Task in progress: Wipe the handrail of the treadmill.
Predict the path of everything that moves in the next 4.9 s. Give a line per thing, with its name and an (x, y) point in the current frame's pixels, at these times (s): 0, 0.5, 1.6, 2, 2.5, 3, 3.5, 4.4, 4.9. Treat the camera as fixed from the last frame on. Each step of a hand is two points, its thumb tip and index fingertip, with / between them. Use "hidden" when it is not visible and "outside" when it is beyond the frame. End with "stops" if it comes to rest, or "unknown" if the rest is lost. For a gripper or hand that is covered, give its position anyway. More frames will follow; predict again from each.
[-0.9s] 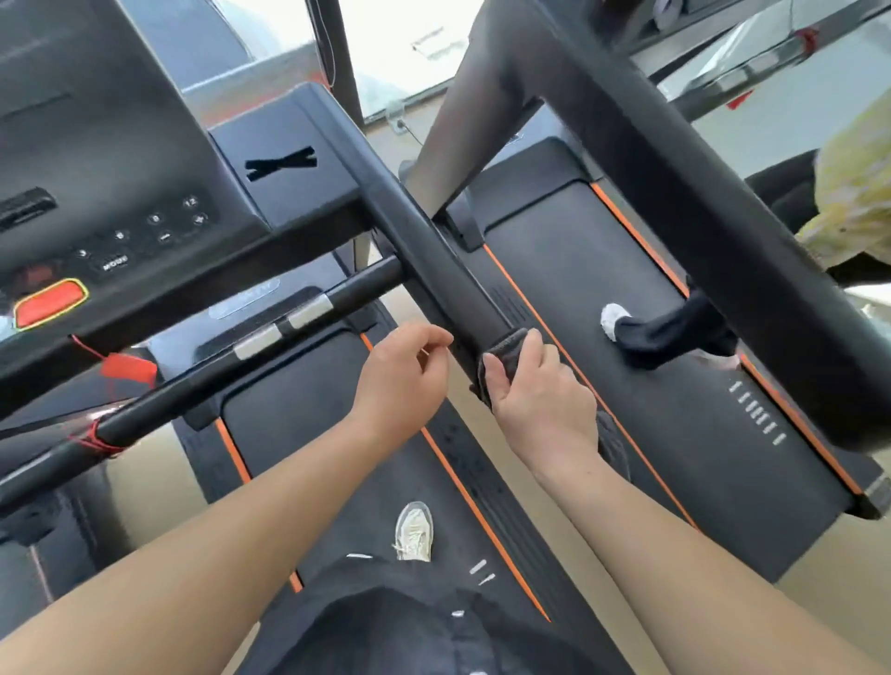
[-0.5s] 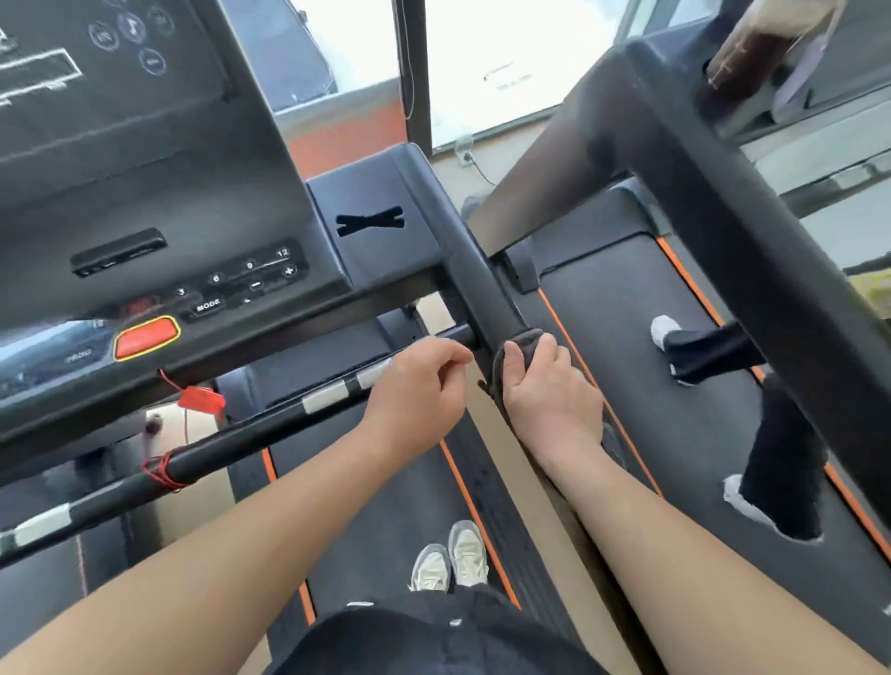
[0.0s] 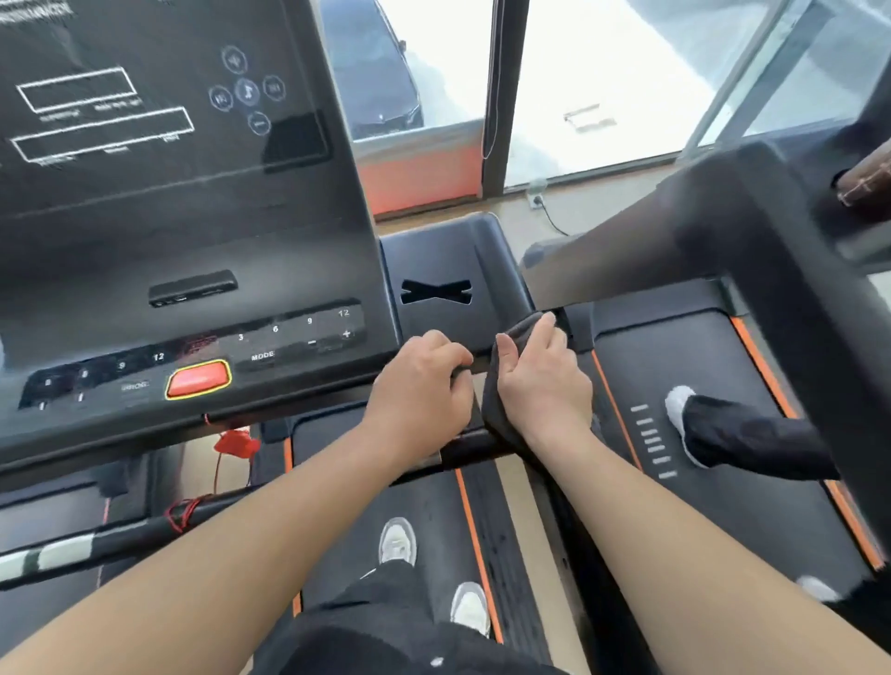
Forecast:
dark gray and maroon rag: (504, 370) (456, 263) (561, 482) (620, 671) outside outside (553, 525) outside outside
left hand: (462, 371)/(470, 363) (427, 285)/(432, 295) (516, 531)/(529, 503) outside outside outside (546, 516)/(551, 500) outside outside
right hand: (505, 336)/(552, 315) (449, 212)/(475, 203) (538, 486)/(555, 424) outside/(609, 607) outside outside (698, 643)/outside outside outside

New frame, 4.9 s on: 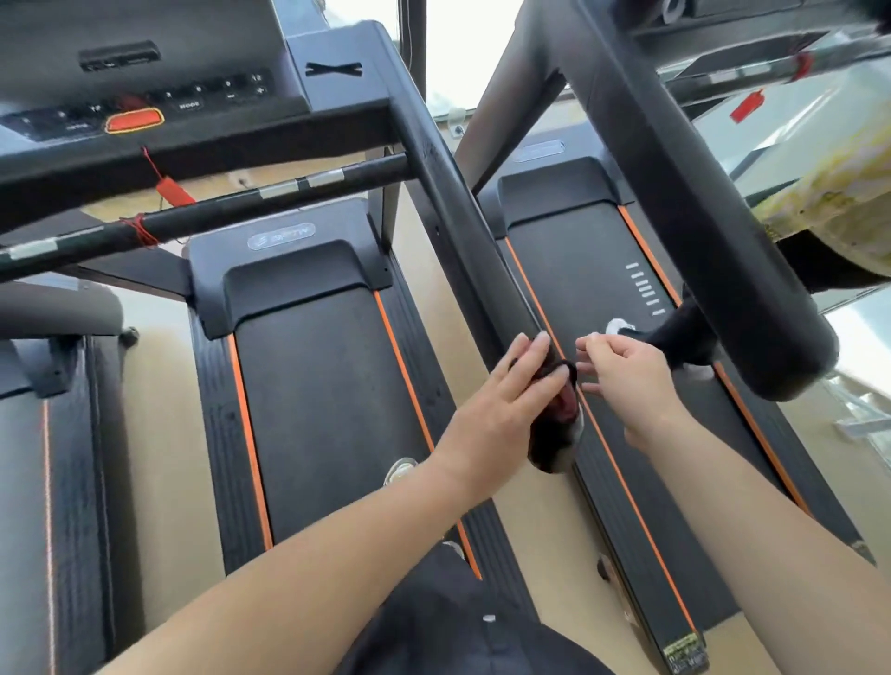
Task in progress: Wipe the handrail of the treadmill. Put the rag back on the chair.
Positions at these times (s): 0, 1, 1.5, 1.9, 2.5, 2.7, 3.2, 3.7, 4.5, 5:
dark gray and maroon rag: (557, 398) (541, 482) (438, 437) (357, 456) (418, 584) outside outside outside outside outside
left hand: (517, 407)/(559, 367) (519, 519)/(545, 463) (465, 446)/(442, 410) (366, 466)/(350, 414) (422, 614)/(390, 595) outside outside outside outside outside
right hand: (592, 339)/(573, 344) (589, 366)/(587, 381) (468, 389)/(466, 411) (358, 403)/(352, 415) (444, 582)/(444, 580) outside outside outside outside outside

